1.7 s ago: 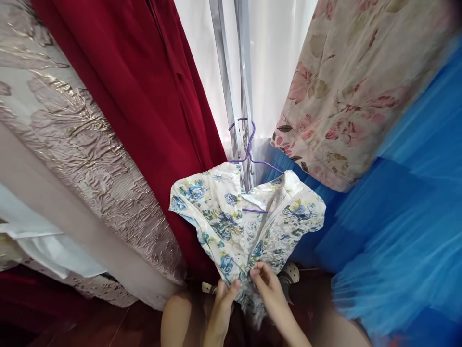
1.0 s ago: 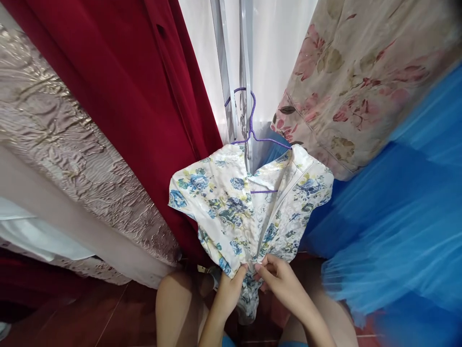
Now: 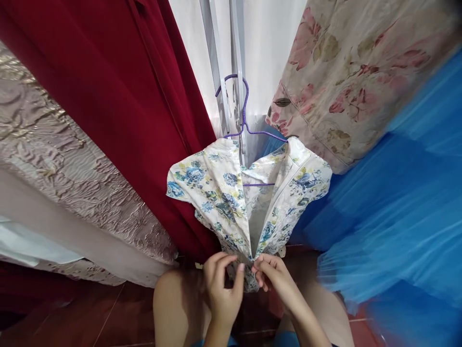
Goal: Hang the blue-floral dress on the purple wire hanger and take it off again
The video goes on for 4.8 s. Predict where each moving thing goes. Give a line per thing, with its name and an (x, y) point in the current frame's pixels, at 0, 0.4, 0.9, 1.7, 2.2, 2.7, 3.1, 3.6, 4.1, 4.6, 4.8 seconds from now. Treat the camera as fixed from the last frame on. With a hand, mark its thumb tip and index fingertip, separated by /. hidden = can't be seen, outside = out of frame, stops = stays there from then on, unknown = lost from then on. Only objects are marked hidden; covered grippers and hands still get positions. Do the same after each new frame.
white dress with blue floral print: (244, 214) (242, 212) (245, 212) (248, 206) (240, 199) (248, 212) (269, 204) (283, 218) (276, 290) (307, 280) (292, 261)
left hand: (236, 266)/(232, 257) (252, 266)/(254, 274) (264, 266)/(266, 274) (248, 160)/(243, 168) (203, 124)/(205, 132) (172, 192)/(180, 191) (238, 222)/(241, 227) (289, 236)/(293, 239) (287, 243)/(287, 241) (254, 276)/(261, 273) (225, 261)/(228, 265)
right hand: (255, 261)/(254, 273) (251, 252)/(251, 266) (247, 148)/(241, 159) (249, 160)/(251, 170) (251, 197)/(251, 205) (257, 223)/(260, 232) (274, 217)/(271, 224) (277, 247)/(276, 231) (278, 271)/(269, 256) (335, 214)/(345, 218) (316, 185)/(320, 182)

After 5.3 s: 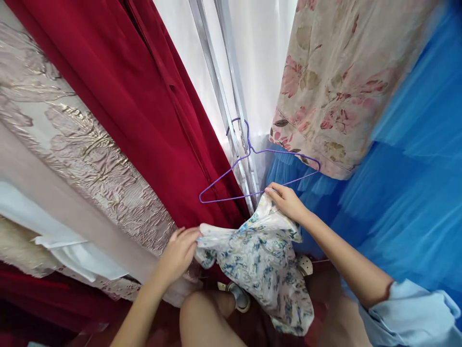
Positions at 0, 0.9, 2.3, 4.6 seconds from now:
white dress with blue floral print: (261, 262) (251, 238) (257, 229) (242, 240)
purple wire hanger: (253, 166) (253, 166) (247, 162) (232, 170)
left hand: (195, 241)/(203, 241) (223, 183)/(219, 179) (208, 180)/(209, 173) (226, 277)/(240, 264)
right hand: (267, 190)/(267, 198) (272, 209)/(270, 193) (283, 172)/(277, 173) (271, 263)/(268, 261)

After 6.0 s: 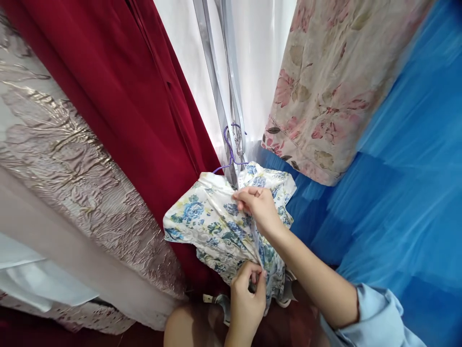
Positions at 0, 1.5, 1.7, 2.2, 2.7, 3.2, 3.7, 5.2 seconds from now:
white dress with blue floral print: (235, 233) (238, 231) (249, 234) (268, 286) (291, 281) (240, 273) (218, 254) (247, 234)
purple wire hanger: (233, 168) (233, 168) (233, 168) (233, 168) (233, 168) (233, 168) (233, 168) (240, 175)
left hand: (262, 273)/(263, 281) (148, 198)/(149, 202) (178, 224)/(178, 230) (264, 246)/(269, 244) (251, 292)/(248, 286) (181, 288)/(183, 297) (139, 218)/(151, 217) (192, 182)/(185, 197)
right hand: (237, 194)/(237, 201) (252, 247)/(260, 253) (252, 252)/(260, 259) (257, 273)/(254, 252) (311, 239)/(306, 237) (253, 205)/(253, 209) (259, 215)/(266, 224) (302, 187)/(297, 187)

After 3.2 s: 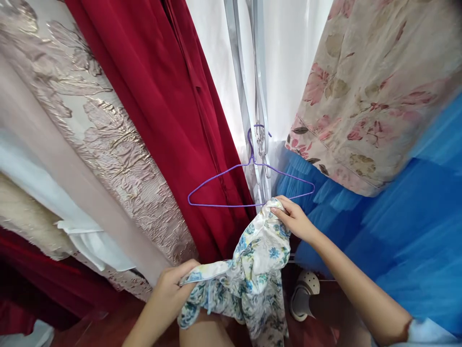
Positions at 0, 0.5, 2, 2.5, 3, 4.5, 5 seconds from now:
white dress with blue floral print: (253, 275) (233, 252) (262, 237) (264, 230) (276, 235) hidden hidden
purple wire hanger: (252, 177) (252, 177) (261, 176) (256, 165) (256, 168) hidden (270, 180)
left hand: (198, 277)/(199, 286) (168, 208)/(177, 208) (214, 180)/(206, 193) (217, 179)/(211, 192) (217, 186)/(218, 192) unknown
right hand: (272, 208)/(271, 212) (277, 219)/(284, 229) (329, 195)/(323, 194) unknown

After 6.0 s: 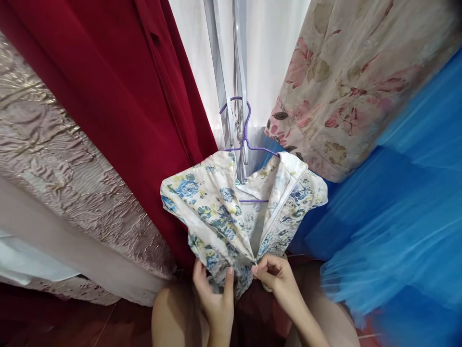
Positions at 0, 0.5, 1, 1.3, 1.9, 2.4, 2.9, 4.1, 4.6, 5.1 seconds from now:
white dress with blue floral print: (242, 227) (253, 223) (242, 218) (246, 215) (248, 222) (241, 207) (257, 235) (288, 285) (319, 267) (258, 260)
left hand: (231, 269)/(209, 257) (259, 268)/(264, 273) (260, 273)/(263, 274) (264, 277)/(266, 280) (248, 175)/(252, 171) (158, 158)/(160, 158) unknown
right hand: (254, 264)/(262, 278) (265, 266)/(263, 281) (245, 208)/(244, 218) (244, 174)/(243, 183) (254, 180)/(251, 187) (251, 237)/(249, 245) (248, 256)/(246, 266) (292, 315)/(284, 292) (343, 214)/(345, 222) (269, 181)/(270, 187)

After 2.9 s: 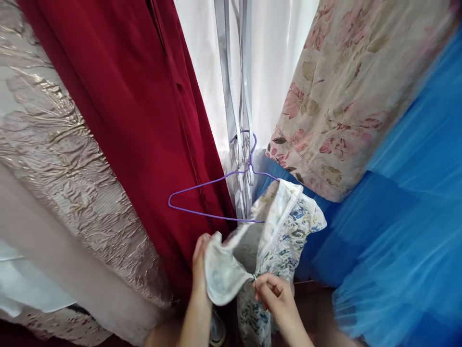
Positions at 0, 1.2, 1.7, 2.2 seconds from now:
white dress with blue floral print: (266, 255) (302, 310) (332, 290) (269, 282)
right hand: (258, 279)/(256, 291) (309, 346)/(299, 320) (348, 232)/(351, 241) (275, 200)/(276, 206)

